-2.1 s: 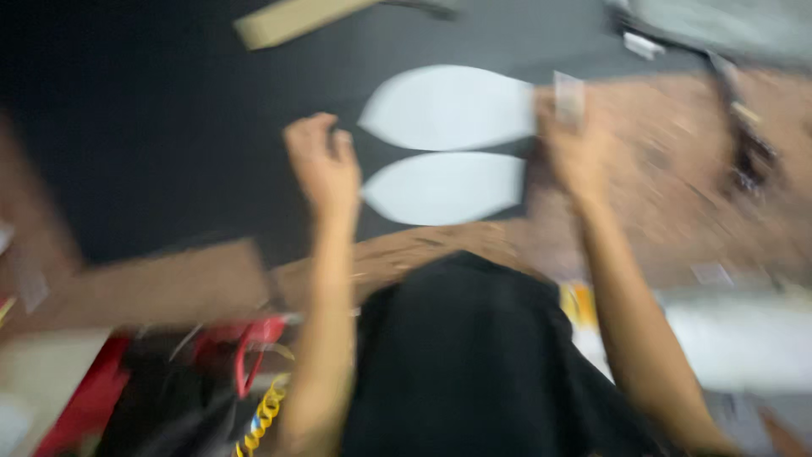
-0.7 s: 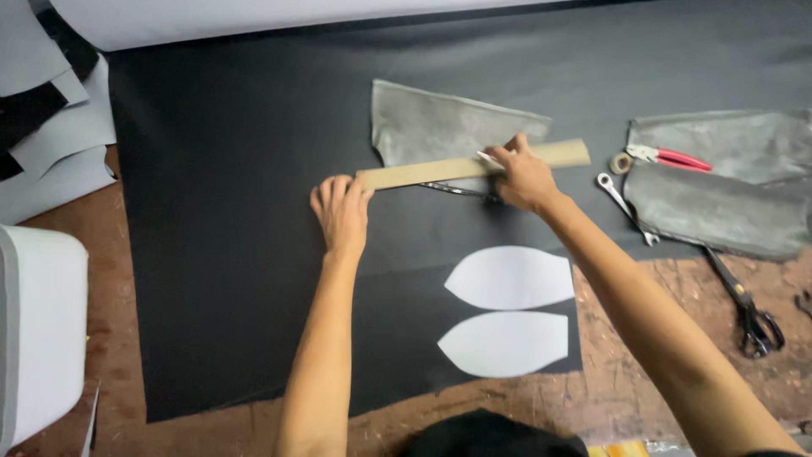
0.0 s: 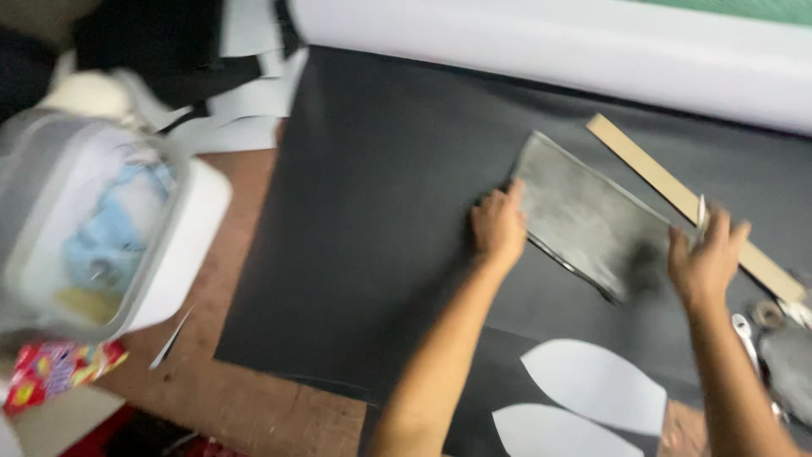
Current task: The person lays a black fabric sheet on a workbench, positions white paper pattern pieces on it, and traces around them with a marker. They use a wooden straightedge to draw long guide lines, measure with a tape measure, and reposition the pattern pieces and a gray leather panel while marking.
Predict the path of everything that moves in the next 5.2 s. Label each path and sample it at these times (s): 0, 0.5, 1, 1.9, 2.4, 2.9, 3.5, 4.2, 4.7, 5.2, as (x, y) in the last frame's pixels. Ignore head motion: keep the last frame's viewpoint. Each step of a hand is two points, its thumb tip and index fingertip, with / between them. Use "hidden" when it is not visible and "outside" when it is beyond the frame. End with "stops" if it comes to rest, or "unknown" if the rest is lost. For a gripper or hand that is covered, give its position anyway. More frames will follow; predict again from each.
wide gray leather panel: (586, 216) (531, 297) (539, 426) outside outside hidden hidden hidden hidden hidden
black leather scrap: hidden hidden hidden hidden outside outside (654, 448) (240, 56) stops
red juice pouch: (61, 369) (61, 369) (61, 369) (61, 369) (61, 369) (61, 369) (61, 369) (61, 369) (73, 365) (152, 407)
white marker pen: (702, 216) (652, 355) outside outside outside outside (769, 451) (565, 427) (563, 434) (538, 450)
left hand: (526, 211)/(521, 174) (479, 326)/(492, 294) (502, 395)/(523, 382) (753, 402)/(762, 369) (731, 392)/(734, 360) outside/(794, 373) outside (242, 283)/(221, 270) (118, 342)/(37, 362) (196, 391)/(181, 390)
right hand: (671, 229)/(706, 213) (613, 364)/(658, 343) outside outside outside outside outside/(749, 448) (542, 430)/(541, 417) (550, 419)/(554, 400) outside/(529, 437)

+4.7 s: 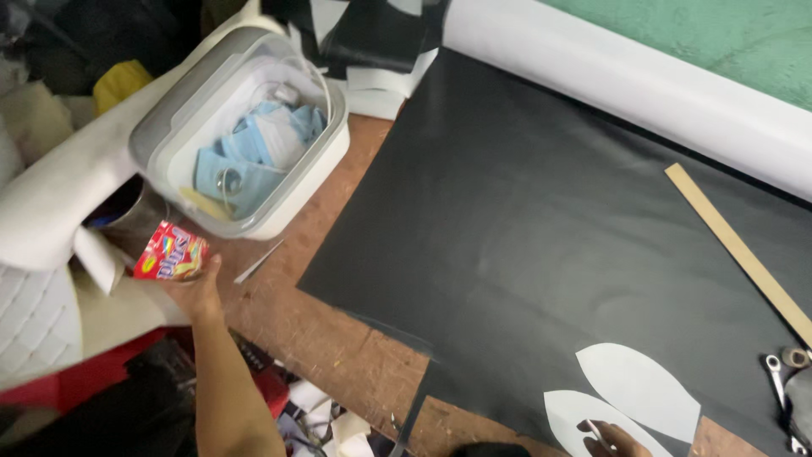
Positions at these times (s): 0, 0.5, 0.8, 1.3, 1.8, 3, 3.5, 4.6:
red juice pouch: (173, 254) (247, 304) outside outside outside outside outside outside
white marker pen: (598, 434) (568, 447) (549, 423) (585, 389) (581, 395) stops
left hand: (214, 246)/(138, 244) (283, 304)/(268, 300) (483, 444)/(507, 430) outside outside outside outside outside
right hand: (586, 419)/(593, 401) (558, 452)/(560, 434) (547, 444)/(544, 417) (581, 398)/(581, 385) (573, 395)/(580, 398) (568, 400)/(574, 400) stops

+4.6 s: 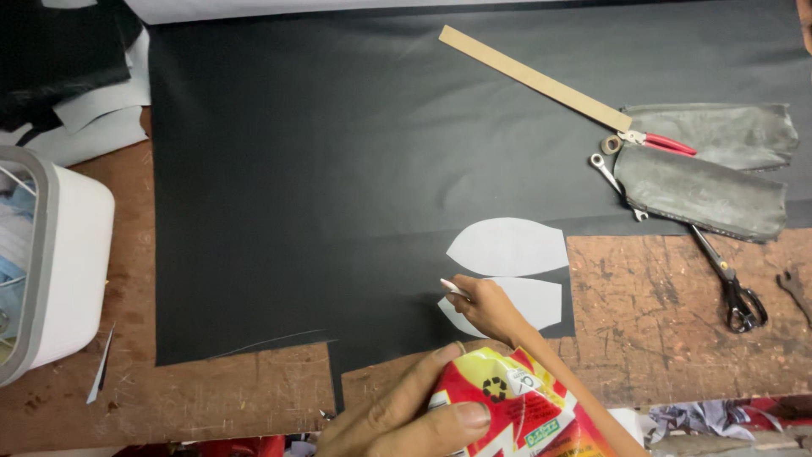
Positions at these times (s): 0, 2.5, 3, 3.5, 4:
long gray leather panel: (702, 193) (702, 193) (702, 193) (663, 171) (433, 229)
red juice pouch: (510, 406) hidden hidden (30, 415) (30, 415)
white marker pen: (455, 289) (527, 351) (668, 236) (700, 207) (443, 258)
right hand: (448, 296)/(454, 296) (518, 353)/(516, 346) (651, 244)/(684, 224) (685, 207)/(676, 196) (458, 253)/(443, 231)

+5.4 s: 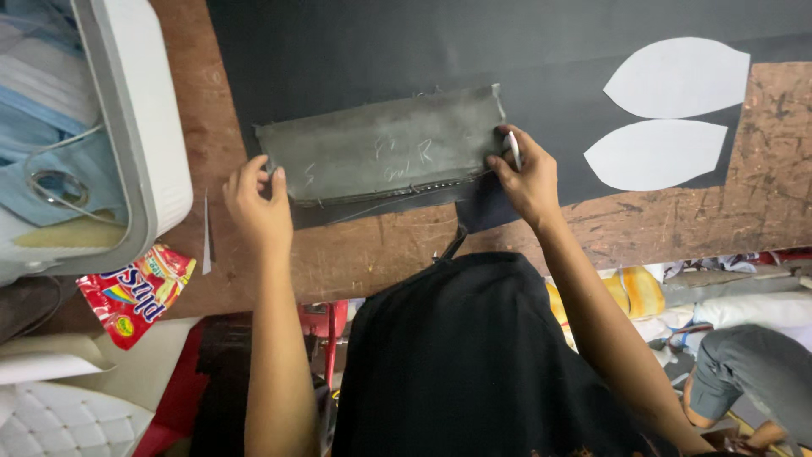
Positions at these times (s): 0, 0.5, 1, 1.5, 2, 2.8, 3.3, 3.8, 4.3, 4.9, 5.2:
white marker pen: (514, 150) (500, 122) (497, 119) (494, 116) (532, 157) (587, 240) (731, 171) (718, 172) (715, 175) (681, 203) (727, 218)
large black fabric sheet: (507, 63) (507, 63) (507, 63) (507, 63) (507, 63) (507, 63) (507, 63) (507, 63) (494, 28) (531, 41) (582, 58)
left hand: (281, 174)/(267, 159) (370, 163)/(349, 127) (393, 168)/(370, 122) (391, 166)/(369, 116) (285, 187)/(257, 167) (296, 230)/(273, 216) (313, 228)/(299, 221) (359, 191)/(358, 203) (354, 195)/(352, 207) (341, 220)/(340, 231) (373, 237)/(366, 236)
right hand: (490, 159)/(502, 127) (480, 153)/(488, 91) (479, 171)/(482, 89) (473, 160)/(485, 83) (510, 172)/(531, 129) (577, 240)/(587, 226) (704, 168)/(716, 172) (700, 169)/(696, 177) (696, 176)/(693, 169) (668, 206)/(667, 211) (705, 211)/(699, 215)

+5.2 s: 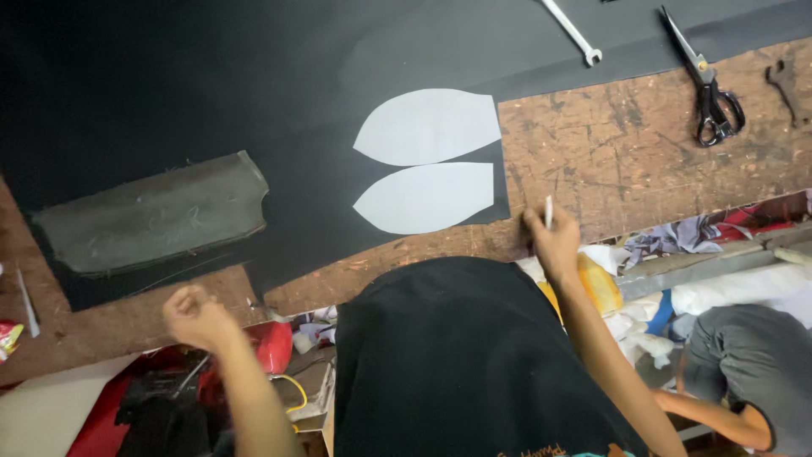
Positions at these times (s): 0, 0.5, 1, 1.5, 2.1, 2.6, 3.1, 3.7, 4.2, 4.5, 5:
wide white leaf-shaped pattern piece: (428, 127) (424, 124) (394, 120) (393, 120) (393, 120) (396, 125) (354, 148) stops
narrow white leaf-shaped pattern piece: (425, 197) (425, 197) (425, 197) (427, 197) (427, 192) (427, 192) (427, 192) (432, 192) (438, 192) (441, 192) (447, 192)
white marker pen: (548, 213) (498, 112) (471, 115) (487, 163) (508, 127) (469, 98) (469, 102) (501, 152) (536, 145) (521, 159) (512, 162)
left hand: (198, 280)/(192, 281) (359, 204)/(346, 189) (361, 208)/(347, 197) (360, 210)/(353, 206) (343, 191)/(334, 181) (333, 145)/(321, 139) (292, 183)/(280, 177) (377, 209)/(367, 194) (385, 212)/(371, 196) (388, 216)/(372, 198) (393, 188)/(373, 161)
right hand: (525, 210)/(526, 214) (485, 128)/(497, 106) (458, 128)/(473, 103) (485, 175)/(490, 164) (491, 143)/(496, 129) (456, 112)/(461, 79) (460, 120)/(462, 86) (491, 165)/(495, 155) (516, 159)/(519, 143) (508, 174)/(507, 147) (502, 177)/(499, 149)

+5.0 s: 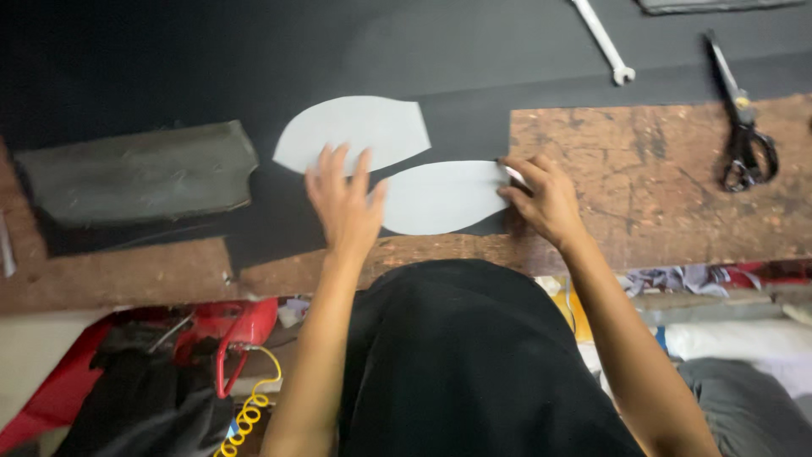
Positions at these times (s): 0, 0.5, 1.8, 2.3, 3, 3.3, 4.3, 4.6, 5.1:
wide white leaf-shaped pattern piece: (353, 133) (350, 136) (353, 135) (353, 135) (353, 135) (353, 135) (353, 135) (367, 138) (382, 173)
narrow white leaf-shaped pattern piece: (443, 197) (443, 196) (442, 191) (442, 191) (442, 191) (442, 191) (442, 196) (437, 197) (410, 196)
white marker pen: (515, 176) (517, 174) (607, 115) (615, 147) stops
silver combination wrench: (601, 38) (601, 38) (601, 38) (560, 38) (134, 132) outside (82, 154) stops
left hand: (386, 184)/(368, 152) (411, 157)/(388, 111) (365, 346)/(361, 321) (295, 305)/(281, 283) (127, 211)/(92, 191) (154, 206)/(120, 182) (257, 187)/(256, 163) (330, 143)/(323, 107) (391, 152)/(402, 127)
right hand: (502, 191)/(504, 160) (505, 188)/(505, 161) (610, 125)/(624, 108) (610, 45)/(626, 34) (283, 120)/(276, 102) (110, 150)/(97, 141) (470, 190)/(517, 173) (472, 192)/(494, 180) (417, 155)/(422, 115)

